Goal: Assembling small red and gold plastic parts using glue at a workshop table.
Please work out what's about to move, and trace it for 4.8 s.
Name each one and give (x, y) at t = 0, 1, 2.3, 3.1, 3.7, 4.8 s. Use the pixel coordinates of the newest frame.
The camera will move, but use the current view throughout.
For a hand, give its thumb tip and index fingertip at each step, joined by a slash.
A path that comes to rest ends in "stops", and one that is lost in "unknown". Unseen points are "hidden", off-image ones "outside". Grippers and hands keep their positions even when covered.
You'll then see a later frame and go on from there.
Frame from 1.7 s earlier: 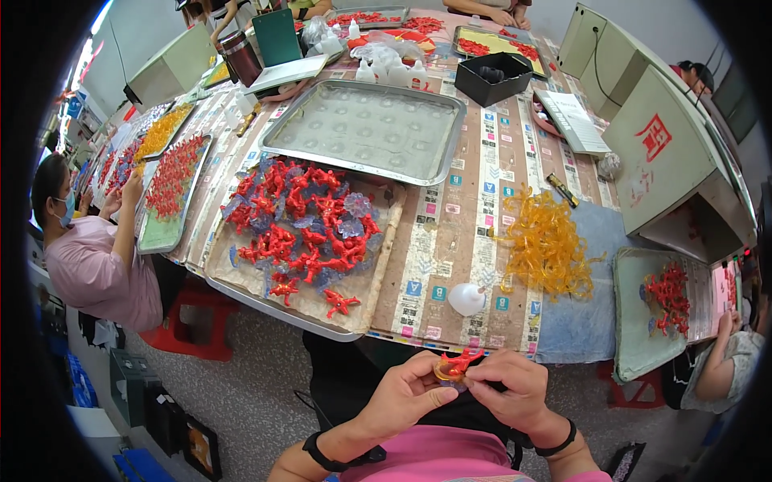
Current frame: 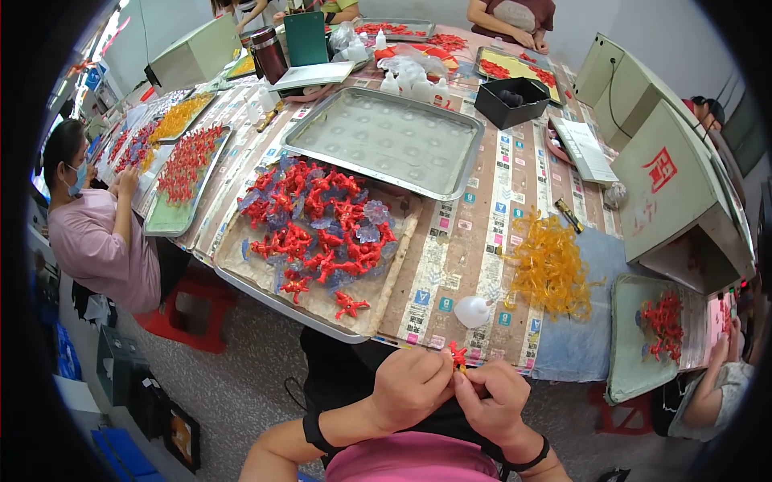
red figurine with gold piece and clear base: (458, 358) (468, 368) (474, 368) (461, 358) (467, 365) (649, 347)
left hand: (452, 379)/(453, 355) (452, 382)/(457, 367) (453, 383)/(457, 368) (434, 376)/(446, 361) (442, 383)/(456, 364) (443, 391)/(453, 358)
right hand: (458, 375)/(467, 378) (470, 394)/(443, 358) (465, 394)/(443, 361) (462, 384)/(460, 374) (490, 370)/(489, 362) (640, 362)/(646, 360)

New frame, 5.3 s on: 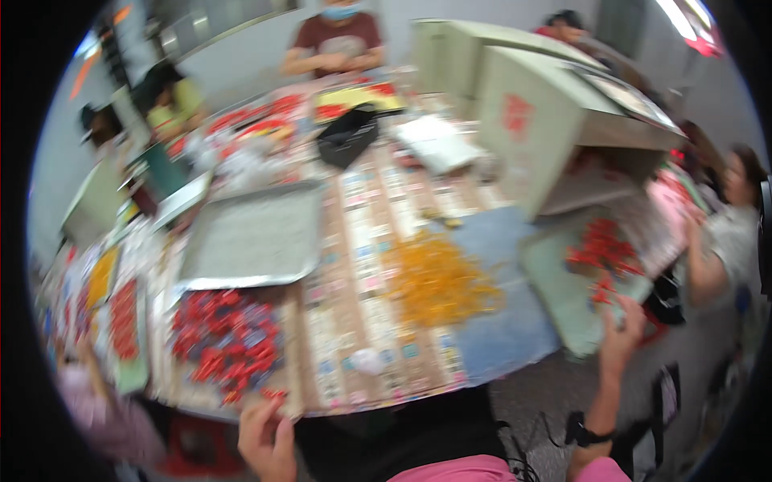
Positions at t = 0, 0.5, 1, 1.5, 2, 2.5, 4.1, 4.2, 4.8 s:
red figurine with clear base: (274, 396) (282, 394) (286, 404) (387, 425) (359, 427) (358, 412) (364, 413) (364, 413) (371, 406)
white glue bottle: (367, 360) (367, 360) (367, 360) (367, 360) (367, 360) (432, 402) (434, 411) stops
left hand: (288, 421)/(277, 403) (274, 398)/(274, 385) (296, 408)/(288, 400) (386, 441)/(397, 417) (365, 443)/(373, 414) (368, 431)/(366, 401) (371, 433)/(365, 407) (371, 433)/(366, 407) (365, 425)/(376, 412)
right hand: (609, 312)/(620, 298) (458, 385)/(460, 382) (419, 407)/(416, 400) (387, 436)/(382, 411) (391, 366)/(394, 335) (427, 423)/(433, 382) (430, 425)/(444, 398) stops

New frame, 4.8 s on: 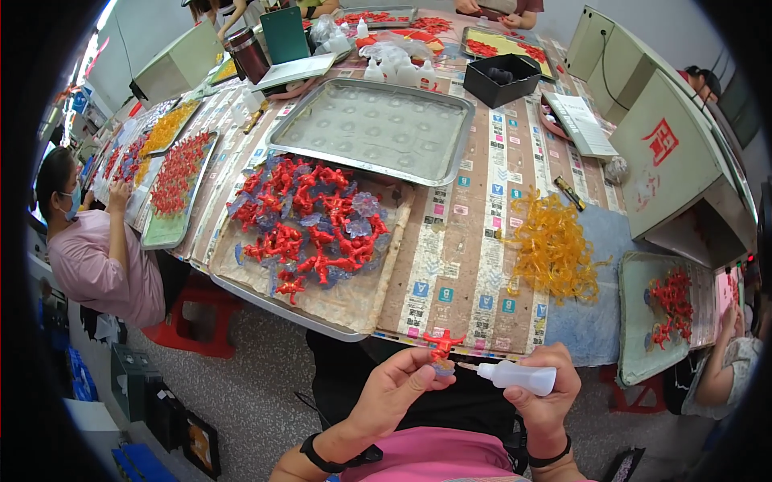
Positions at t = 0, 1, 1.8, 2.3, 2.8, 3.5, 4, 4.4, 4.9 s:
red figurine with clear base: (443, 349) (435, 355) (436, 352) (432, 355) (420, 359) (447, 361) (448, 361) (460, 350) (464, 361)
white glue bottle: (521, 377) (521, 376) (511, 376) (518, 354) (450, 295) (462, 296) stops
translucent gold plastic piece: hidden hidden hidden hidden hidden (538, 279) (533, 295) (493, 348) (467, 365)
left hand: (428, 368)/(440, 357) (442, 377)/(432, 357) (444, 377)/(430, 359) (436, 379)/(424, 359) (409, 373)/(420, 356) (436, 380)/(446, 361) (437, 378)/(447, 361) (443, 371)/(457, 354) (448, 385)/(456, 360)
right hand: (501, 393)/(525, 366) (500, 390)/(524, 365) (487, 389)/(515, 364) (494, 361)/(518, 341) (446, 313)/(456, 284) (537, 285)/(540, 274) (543, 300)/(546, 292) (501, 366)/(502, 351) (481, 383)/(483, 369)

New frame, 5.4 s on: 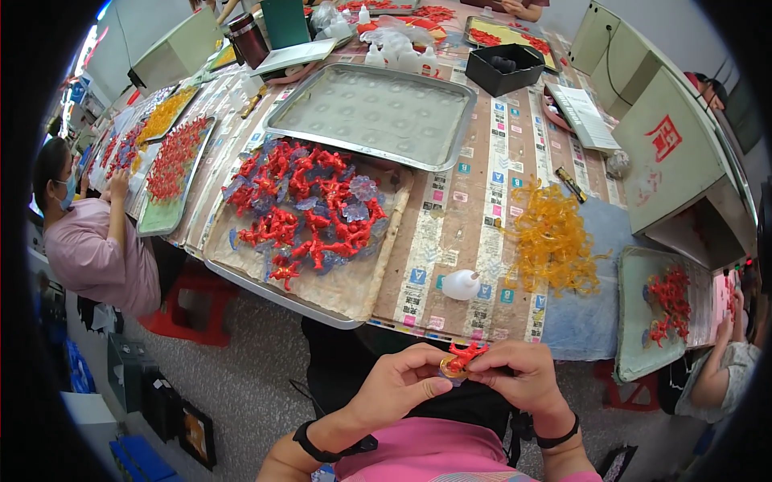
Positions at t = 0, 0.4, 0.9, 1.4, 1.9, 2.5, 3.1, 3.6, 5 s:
red figurine with clear base: (461, 359) (458, 355) (459, 353) (459, 353) (458, 354) (450, 351) (458, 344) (467, 348) (476, 361)
translucent gold plastic piece: (451, 368) (446, 365) (450, 365) (451, 364) (451, 363) (441, 363) (462, 357) (475, 356) (475, 376)
left hand: (448, 383)/(457, 358) (447, 381)/(453, 358) (449, 381)/(458, 357) (450, 382)/(458, 356) (456, 381)/(463, 354) (450, 366)/(446, 344) (454, 367)/(451, 343) (463, 367)/(461, 348) (460, 374)/(468, 357)
right hand: (474, 376)/(474, 365) (469, 376)/(471, 366) (475, 375)/(477, 367) (475, 373)/(478, 366) (473, 372)/(477, 367) (463, 372)/(471, 362) (458, 366)/(470, 367) (470, 366)/(481, 372) (482, 388)/(457, 348)

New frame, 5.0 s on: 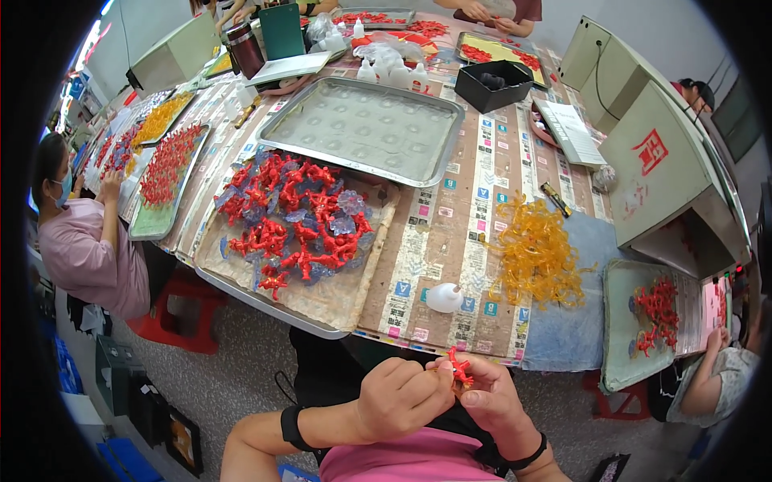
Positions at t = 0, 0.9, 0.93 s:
red figurine with clear base: (460, 371) (447, 363) (447, 362)
translucent gold plastic piece: (458, 386) (439, 377) (436, 374)
right hand: (465, 398)/(441, 359) (451, 391)/(440, 358) (450, 391)/(440, 358)

